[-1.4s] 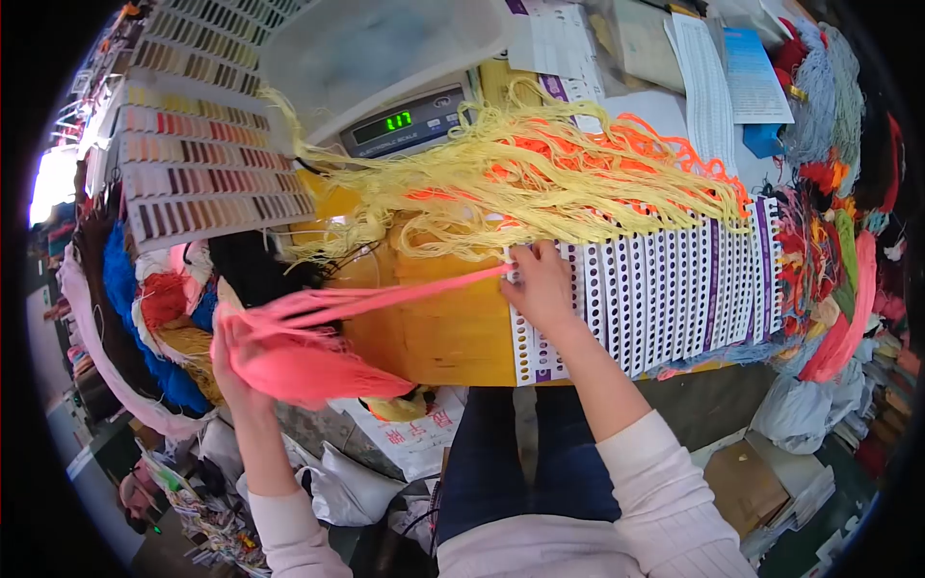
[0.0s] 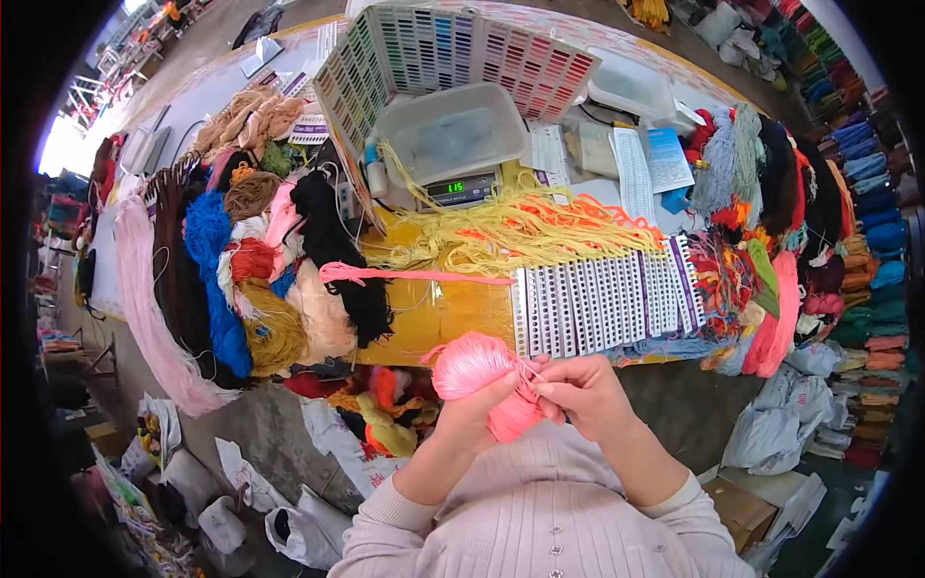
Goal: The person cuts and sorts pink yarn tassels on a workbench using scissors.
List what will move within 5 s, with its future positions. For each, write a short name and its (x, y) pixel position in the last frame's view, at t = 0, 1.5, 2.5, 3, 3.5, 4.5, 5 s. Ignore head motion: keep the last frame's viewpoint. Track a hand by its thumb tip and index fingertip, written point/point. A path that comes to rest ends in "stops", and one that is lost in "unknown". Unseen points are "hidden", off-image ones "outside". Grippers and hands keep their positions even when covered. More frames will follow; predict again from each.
large pink yarn skein: (484, 376) (496, 371) (514, 354) (519, 354) (513, 356) (512, 357) (517, 366)
left hand: (514, 378)/(542, 362) (513, 369)/(545, 343) (543, 348)/(562, 332) (544, 347)/(564, 331) (534, 344)/(553, 333) (535, 357)/(556, 345) (539, 362)/(566, 350)
right hand: (543, 387)/(533, 387) (574, 357)/(559, 364) (580, 351)/(567, 356) (566, 357)/(561, 361) (567, 364)/(558, 364) (567, 369)/(568, 369) (574, 364)/(576, 366)

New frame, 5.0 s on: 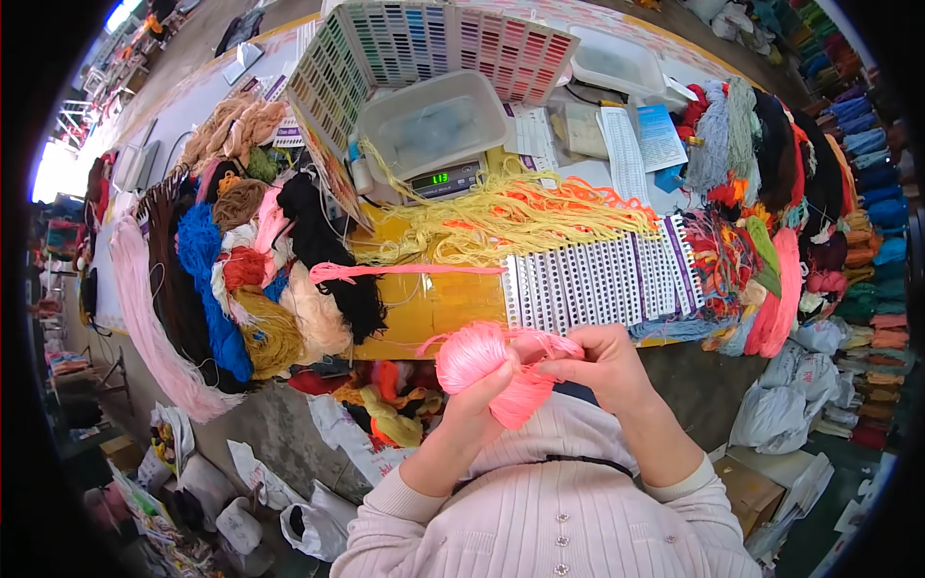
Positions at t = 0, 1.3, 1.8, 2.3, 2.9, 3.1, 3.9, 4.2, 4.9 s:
large pink yarn skein: (488, 367) (499, 332) (381, 388) (447, 302) (482, 286) (481, 284) (475, 277) (485, 267) (487, 278)
pink yarn tassel: hidden (566, 353) (595, 292) (607, 238) (590, 240) (587, 240) (580, 241) stops
white perforated thread card: (520, 293) (520, 293) (520, 293) (520, 293) (532, 293) (530, 292) (544, 296) (530, 293) (531, 293)
left hand: (508, 364)/(539, 349) (543, 353)/(548, 350) (320, 375)/(329, 370) (477, 281)/(482, 283) (518, 270)/(523, 268) (516, 268)/(521, 268) (499, 262)/(505, 269) (501, 259)/(509, 264) (491, 267)/(499, 263)
right hand: (547, 363)/(550, 365) (586, 361)/(585, 366) (717, 246)/(717, 249) (552, 263)/(553, 261) (520, 290)/(526, 261) (521, 289)/(529, 256) (528, 275)/(528, 258) (533, 271)/(530, 257) (533, 269)/(531, 254)

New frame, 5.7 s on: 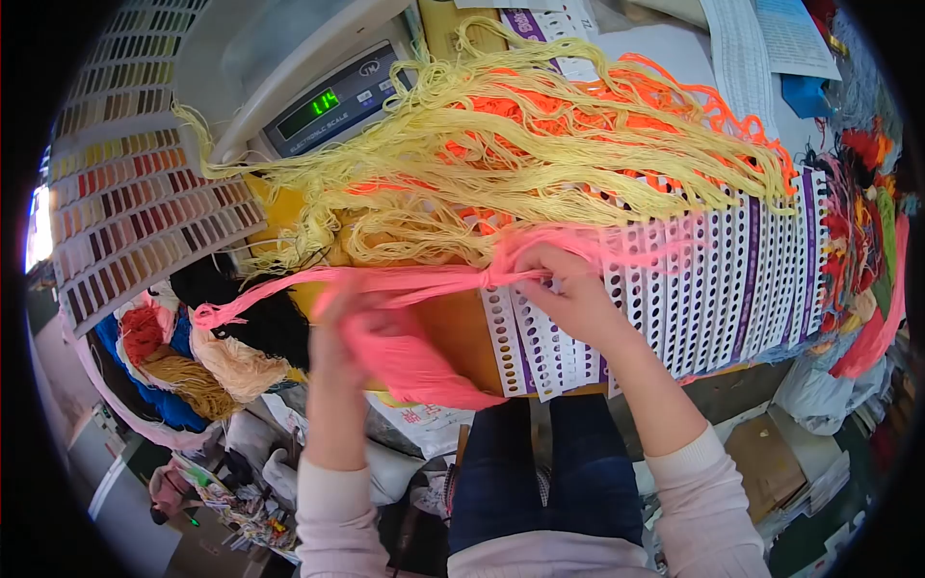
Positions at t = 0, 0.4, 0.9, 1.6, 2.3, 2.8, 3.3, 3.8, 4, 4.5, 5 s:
large pink yarn skein: (397, 354) (378, 345) (310, 368) outside outside outside hidden outside outside outside outside
pink yarn tassel: (499, 267) (354, 269) (348, 282) (265, 322) stops
white perforated thread card: (538, 335) (534, 337) (524, 332) (498, 371) stops
left hand: (346, 283)/(372, 280) (425, 309)/(420, 279) (258, 300)/(271, 290) outside unknown
right hand: (524, 287)/(517, 272) (513, 275)/(500, 268) (492, 287)/(492, 239) outside outside unknown

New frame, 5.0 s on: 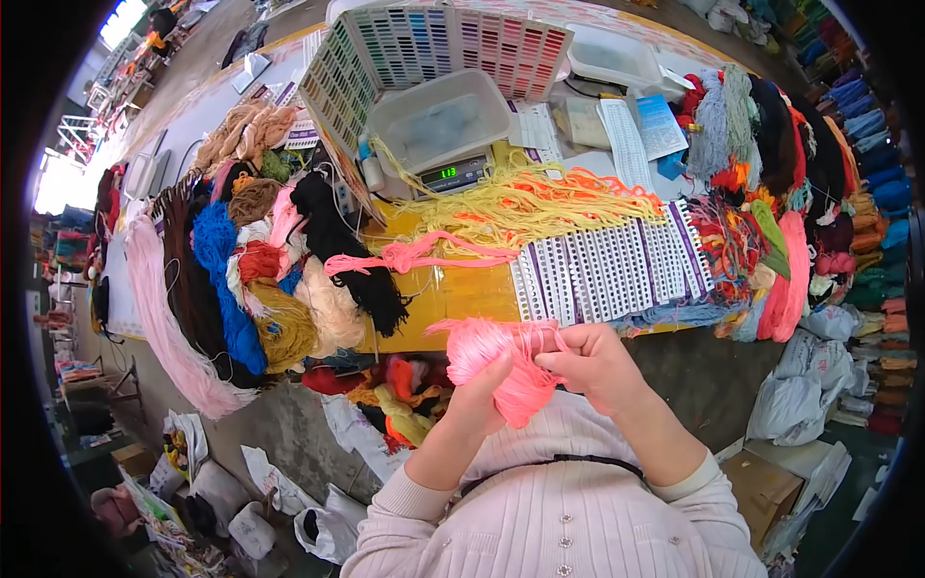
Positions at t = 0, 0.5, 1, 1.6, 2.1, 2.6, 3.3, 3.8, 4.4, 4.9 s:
large pink yarn skein: (500, 364) (491, 364) (491, 358) (505, 356) (504, 352) (499, 352) (498, 346) (510, 335) (384, 381) (475, 284)
pink yarn tassel: hidden hidden hidden hidden hidden hidden hidden (569, 366) (692, 279) (624, 250)
left hand: (505, 350)/(539, 327) (492, 353)/(533, 326) (508, 347)/(524, 329) (505, 348)/(541, 315) (500, 346)/(542, 308) (493, 349)/(542, 316) (517, 337)/(528, 314) (542, 341)/(550, 352) (309, 388)/(319, 379) (532, 253)/(533, 255)
right hand: (547, 354)/(548, 364) (533, 359)/(536, 368) (544, 351)/(539, 350) (543, 338)/(533, 343) (568, 327)/(566, 332) (534, 352)/(521, 342) (554, 342)/(548, 343) (593, 366)/(596, 372) (767, 210)/(766, 212) (547, 253)/(547, 247)

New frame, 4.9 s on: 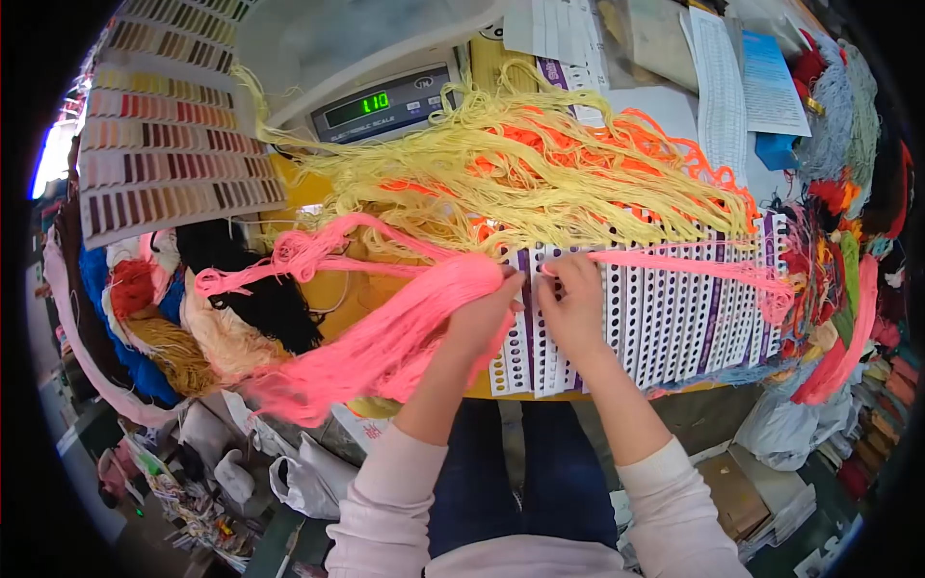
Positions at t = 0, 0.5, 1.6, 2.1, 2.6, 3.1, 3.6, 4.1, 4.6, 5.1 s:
large pink yarn skein: (405, 329) (443, 308) (453, 301) (251, 348) (321, 473) outside outside outside outside outside
pink yarn tassel: (679, 266) (670, 277) (656, 281) (340, 267) (319, 242) stops
white perforated thread card: (546, 332) (559, 343) (566, 339) (549, 340) (537, 315) stops
left hand: (521, 277)/(523, 276) (532, 284)/(536, 288) (511, 272)/(514, 276) (166, 283)/(177, 271) (329, 486)/(400, 423) outside outside unknown
right hand: (549, 279)/(552, 269) (544, 310)/(542, 274) (543, 277)/(550, 255) (528, 282)/(536, 254) (447, 452)/(446, 441) outside outside outside unknown

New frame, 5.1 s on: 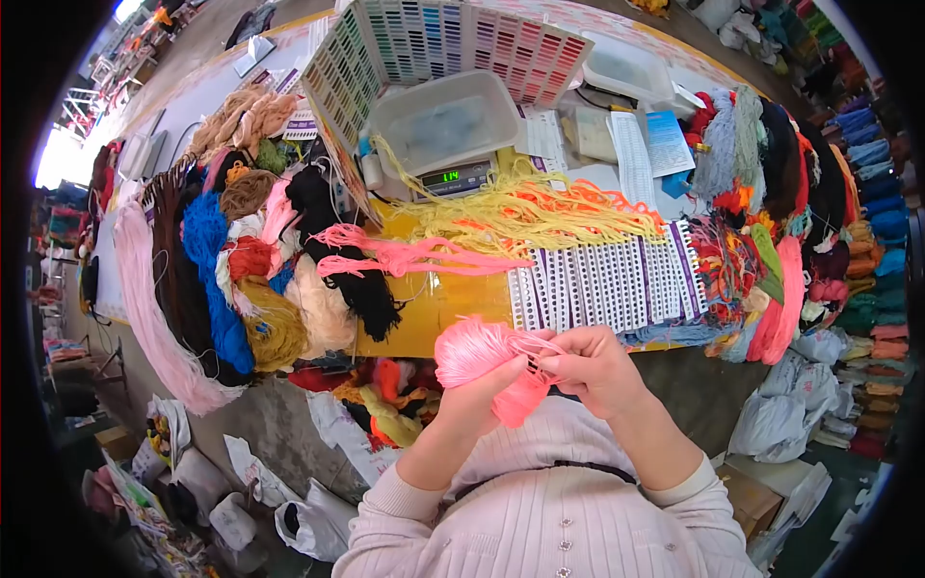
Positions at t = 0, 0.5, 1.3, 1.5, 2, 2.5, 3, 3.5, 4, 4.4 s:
left hand: (516, 356)/(539, 332) (484, 354)/(526, 340) (498, 362)/(509, 337) (493, 359)/(515, 347) (464, 350)/(519, 339) (508, 360)/(524, 346) (511, 357)/(529, 347) (510, 371)/(523, 344) stops
right hand: (548, 361)/(539, 361) (529, 363)/(521, 364) (532, 368)/(525, 371) (518, 371)/(514, 375) (524, 378)/(524, 384) (541, 370)/(536, 374) (539, 374)/(535, 378) (544, 374)/(542, 376) (550, 362)/(540, 366) (549, 374)/(549, 378)

